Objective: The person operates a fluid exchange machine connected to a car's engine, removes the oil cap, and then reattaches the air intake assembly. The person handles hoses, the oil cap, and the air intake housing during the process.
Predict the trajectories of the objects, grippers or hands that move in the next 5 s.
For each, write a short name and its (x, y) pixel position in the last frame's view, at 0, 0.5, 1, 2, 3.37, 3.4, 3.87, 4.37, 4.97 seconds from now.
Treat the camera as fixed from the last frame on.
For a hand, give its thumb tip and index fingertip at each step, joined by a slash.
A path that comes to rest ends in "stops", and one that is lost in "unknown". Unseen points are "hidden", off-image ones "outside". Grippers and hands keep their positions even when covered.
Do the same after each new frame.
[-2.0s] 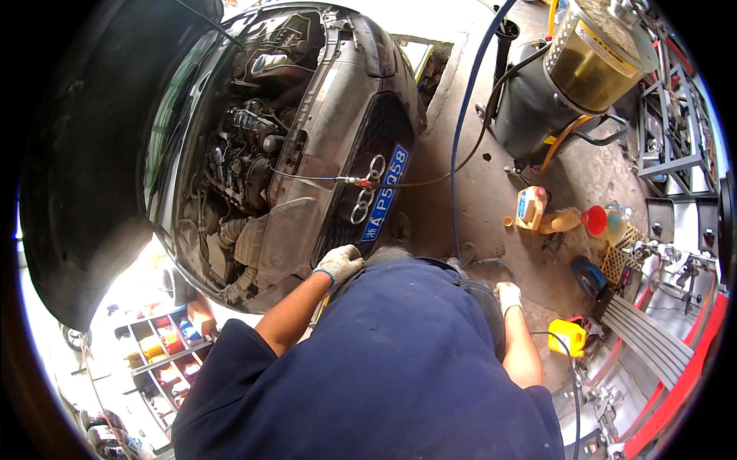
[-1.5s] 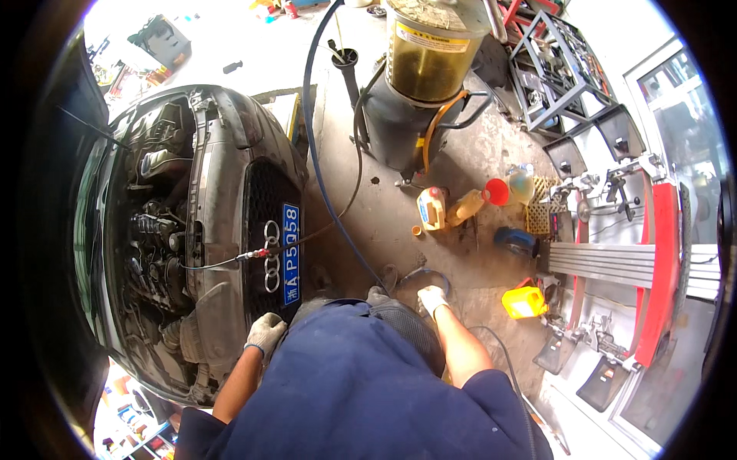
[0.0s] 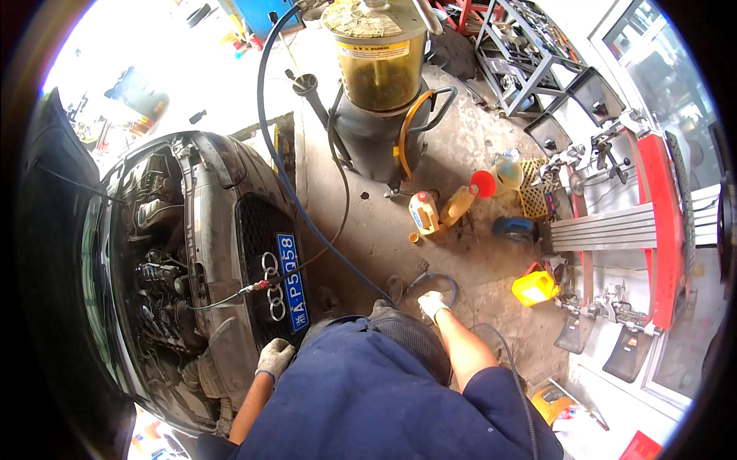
left hand: (293, 348)/(289, 346) (292, 346)/(289, 345) (289, 345)/(287, 344) (232, 273)/(229, 274) (244, 280)/(236, 279) stops
right hand: (420, 300)/(419, 304) (420, 299)/(419, 304) (420, 300)/(419, 304) (363, 257)/(365, 258) (345, 258)/(351, 260) stops

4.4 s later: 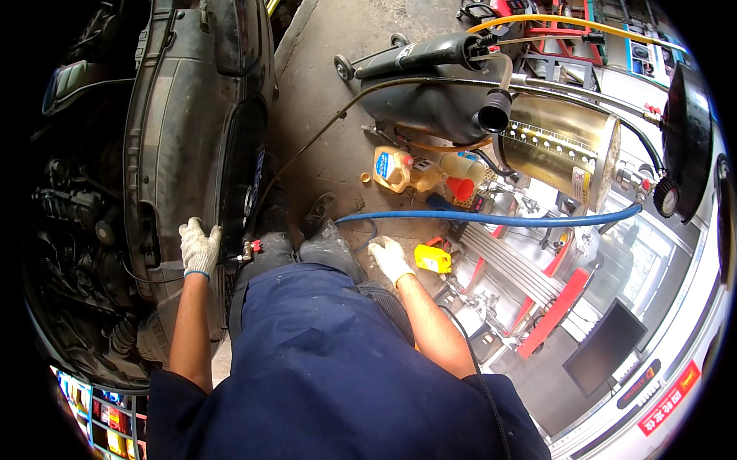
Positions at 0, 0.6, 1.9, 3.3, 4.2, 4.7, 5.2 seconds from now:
left hand: (215, 228)/(197, 221) (215, 228)/(198, 221) (131, 268)/(137, 267) (125, 255)/(131, 262) stops
right hand: (370, 246)/(369, 244) (368, 246)/(367, 245) (253, 262)/(251, 249) (194, 291)/(198, 285) (196, 290)/(201, 284) (196, 290)/(202, 284) (219, 229)/(220, 221)

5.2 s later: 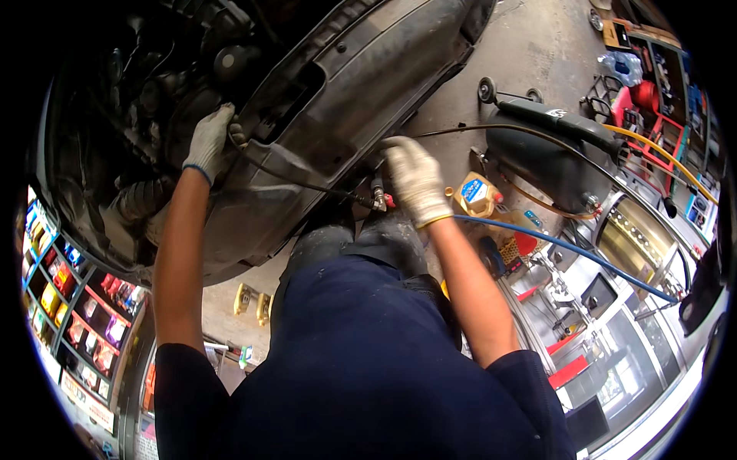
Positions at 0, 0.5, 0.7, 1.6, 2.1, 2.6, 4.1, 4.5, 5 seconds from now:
left hand: (231, 104)/(234, 116) (230, 104)/(235, 115) (230, 105)/(234, 116) (227, 104)/(233, 116) (226, 104)/(230, 115) (228, 98)/(231, 111) (227, 95)/(227, 109) (221, 112)/(232, 119) (222, 196)/(228, 209)
right hand: (391, 152)/(389, 145) (409, 198)/(405, 188) (410, 202)/(406, 193) (408, 204)/(405, 195) (385, 177)/(381, 181) (377, 175)/(373, 187) (384, 178)/(378, 192) (439, 208)/(438, 214) (466, 240)/(460, 244)

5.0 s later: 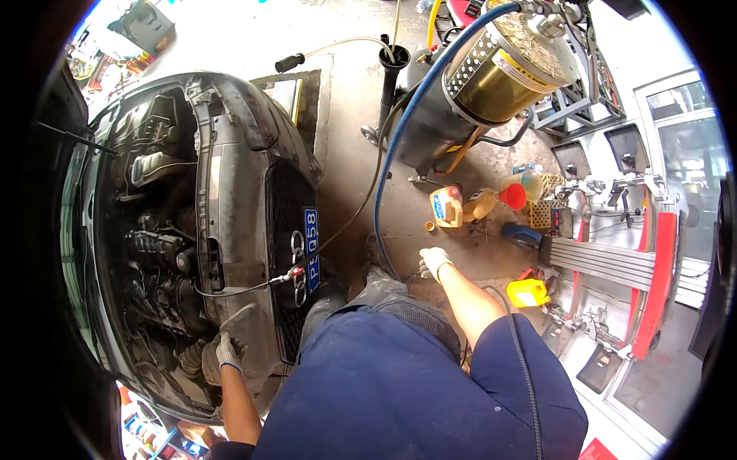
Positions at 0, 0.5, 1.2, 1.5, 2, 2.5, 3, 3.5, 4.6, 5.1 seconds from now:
black oil suction hose with red valve: (289, 275) (289, 275) (304, 262) (308, 261) (300, 268) (304, 263) (283, 280) stops
left hand: (222, 331)/(230, 338) (216, 313)/(226, 321) (197, 269)/(209, 273) (201, 267)/(211, 272) (198, 271)/(207, 276) (196, 275)/(209, 280) (258, 341)/(267, 345) (285, 374)/(287, 375) (350, 423)/(347, 422) (344, 434)/(348, 434)
right hand: (418, 251)/(418, 257) (432, 287)/(430, 291) (462, 349)/(460, 351) (448, 353)/(450, 348) (439, 353)/(441, 347) (433, 347)/(433, 342) (425, 331)/(427, 327) (410, 307)/(411, 304) (358, 280)/(359, 278) (312, 337)/(315, 334)

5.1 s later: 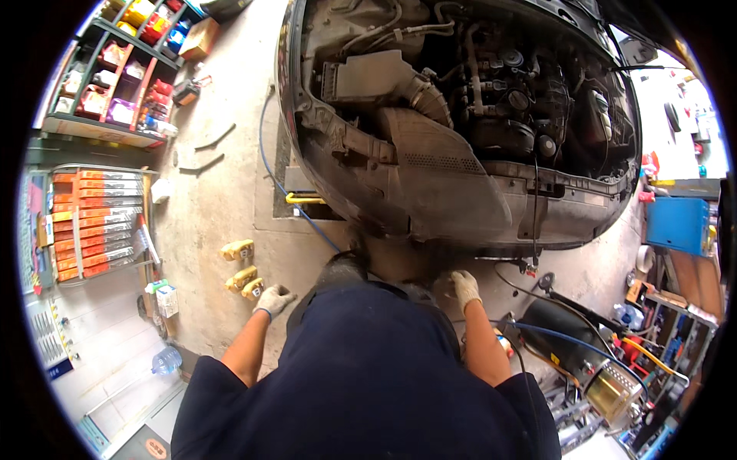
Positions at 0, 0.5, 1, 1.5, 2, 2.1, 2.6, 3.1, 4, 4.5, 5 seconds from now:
left hand: (296, 296)/(289, 295) (286, 232)/(280, 243) (299, 201)/(293, 194) (320, 145)/(312, 143) (316, 144)/(309, 142) (315, 146)/(308, 143) (318, 144)/(307, 141) (317, 143)/(307, 141) (327, 139)/(305, 141) (339, 135)/(315, 135) (337, 135)/(320, 135)
right hand: (455, 274)/(452, 273) (459, 217)/(457, 220) (452, 135)/(458, 129) (450, 138)/(455, 133) (448, 140)/(453, 134) (449, 139)/(453, 135) (449, 141)/(453, 137) (448, 142)/(452, 136) (451, 129)/(457, 130) (454, 130)/(459, 128) (455, 130)/(460, 125)

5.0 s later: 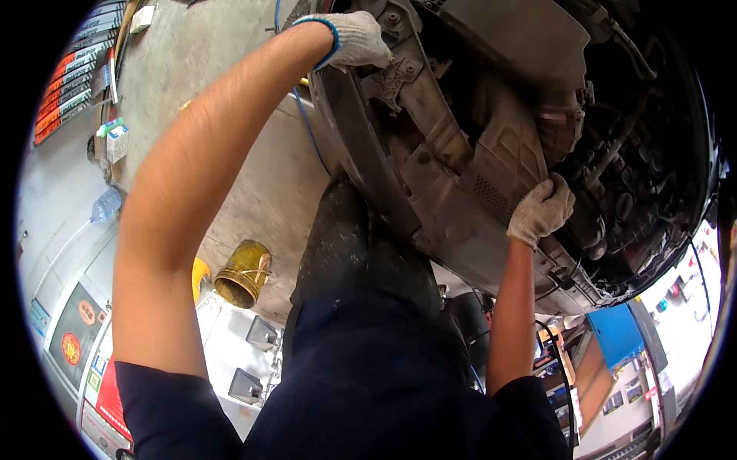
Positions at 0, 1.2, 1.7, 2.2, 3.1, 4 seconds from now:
left hand: (390, 67)/(360, 43) (384, 67)/(358, 44) (383, 68)/(350, 45) (382, 66)/(350, 43) (382, 61)/(349, 48) (365, 62)/(336, 46)

